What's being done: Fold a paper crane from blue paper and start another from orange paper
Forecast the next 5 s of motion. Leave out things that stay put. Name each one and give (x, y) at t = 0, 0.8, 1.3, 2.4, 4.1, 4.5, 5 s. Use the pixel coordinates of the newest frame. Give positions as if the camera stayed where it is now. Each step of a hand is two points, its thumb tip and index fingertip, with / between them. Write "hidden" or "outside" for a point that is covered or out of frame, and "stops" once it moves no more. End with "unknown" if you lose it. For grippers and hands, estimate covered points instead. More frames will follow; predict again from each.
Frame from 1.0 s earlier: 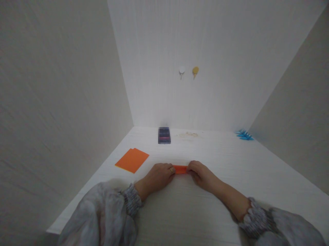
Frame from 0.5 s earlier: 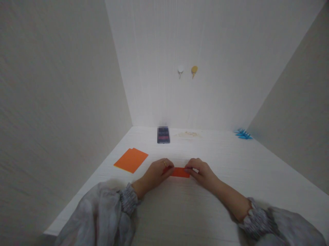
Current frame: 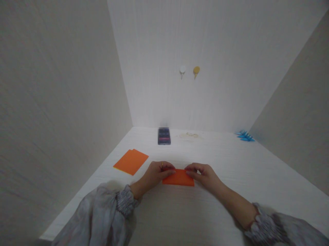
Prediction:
left hand: (174, 172)/(175, 170) (174, 171)/(174, 172) (172, 175)/(171, 175) (170, 180)/(169, 181) (175, 189)/(176, 181) stops
right hand: (187, 172)/(184, 172) (187, 171)/(185, 173) (188, 175)/(186, 178) (186, 179)/(186, 182) (187, 184)/(178, 182) stops

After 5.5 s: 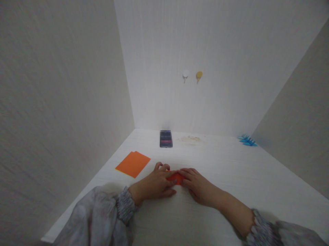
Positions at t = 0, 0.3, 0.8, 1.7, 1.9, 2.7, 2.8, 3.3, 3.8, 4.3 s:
left hand: (176, 193)/(177, 185) (176, 194)/(177, 185) (174, 195)/(177, 187) (175, 196)/(178, 185) (174, 196)/(180, 184) (167, 197)/(172, 182) (166, 196)/(171, 181) (167, 179)/(167, 179) (174, 178)/(177, 173) (174, 178)/(177, 173)
right hand: (189, 188)/(178, 185) (188, 188)/(177, 184) (191, 188)/(181, 184) (185, 192)/(177, 177) (185, 192)/(177, 177) (184, 191)/(177, 180) (184, 191)/(177, 180) (184, 191)/(177, 180) (184, 191)/(177, 180) (190, 178)/(184, 177)

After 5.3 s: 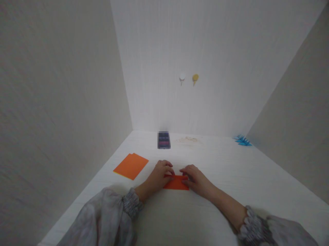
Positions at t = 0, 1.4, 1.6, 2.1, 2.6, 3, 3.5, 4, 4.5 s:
orange origami paper: (176, 182) (179, 175) (179, 173) (178, 177) (178, 176) (180, 175) (180, 181) (179, 175) (179, 175)
left hand: (173, 178)/(175, 175) (175, 170)/(175, 168) (175, 170)/(175, 168) (173, 171)/(173, 170) (173, 168)/(174, 167) (177, 175)/(177, 176) (178, 180)/(180, 178) (174, 173)/(172, 163) (174, 171)/(172, 164)
right hand: (184, 180)/(180, 173) (183, 173)/(179, 171) (183, 173)/(179, 169) (183, 174)/(178, 170) (185, 173)/(181, 171) (186, 172)/(182, 172) (181, 171)/(177, 173) stops

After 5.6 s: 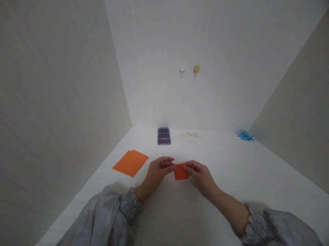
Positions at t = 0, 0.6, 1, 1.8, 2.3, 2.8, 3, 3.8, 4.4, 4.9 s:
left hand: (176, 167)/(173, 160) (176, 169)/(175, 158) (178, 172)/(179, 162) (180, 175)/(180, 173) (180, 173)/(179, 173) (177, 169)/(178, 170) (178, 171)/(179, 171) (179, 172)/(179, 175) (179, 173)/(180, 176) (178, 170)/(176, 173)
right hand: (185, 167)/(182, 167) (186, 166)/(183, 168) (185, 168)/(183, 170) (184, 169)/(181, 172) (184, 170)/(181, 173) (187, 169)/(185, 166) (187, 169)/(184, 169) (185, 170)/(183, 170) (185, 171)/(188, 163) (184, 170)/(183, 173)

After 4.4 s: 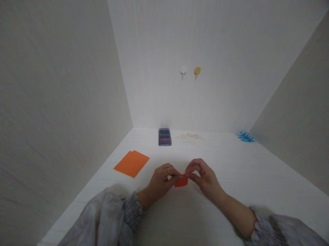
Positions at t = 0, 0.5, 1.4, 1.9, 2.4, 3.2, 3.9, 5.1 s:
orange origami paper: (181, 180) (181, 179) (183, 183) (182, 189) (182, 186) (176, 175) (180, 181) (184, 183)
left hand: (181, 176)/(182, 179) (180, 173)/(178, 176) (181, 175)/(179, 177) (181, 176)/(180, 177) (179, 173)/(178, 175) (174, 165)/(173, 167) (180, 171)/(180, 174) (181, 173)/(180, 175)
right hand: (187, 174)/(190, 166) (186, 173)/(185, 176) (186, 175)/(185, 180) (183, 178)/(184, 184) (184, 177)/(187, 182) (186, 170)/(186, 174) (186, 174)/(189, 179) (183, 174)/(184, 179)

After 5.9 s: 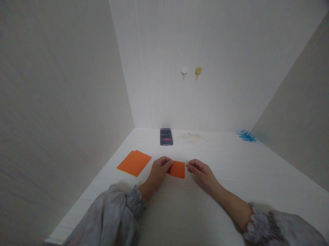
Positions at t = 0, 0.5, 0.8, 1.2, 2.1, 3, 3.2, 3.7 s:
orange origami paper: (177, 169) (183, 169) (186, 172) (186, 174) (182, 166) (182, 165) (182, 165) (179, 165)
left hand: (173, 160)/(172, 164) (177, 164)/(177, 162) (180, 170)/(181, 165) (183, 175)/(182, 168) (178, 170)/(178, 162) (178, 167)/(175, 161) (178, 167)/(176, 162) (175, 165)/(174, 164)
right hand: (189, 166)/(188, 167) (187, 167)/(185, 164) (189, 166)/(186, 164) (188, 167)/(186, 165) (189, 170)/(188, 160) stops

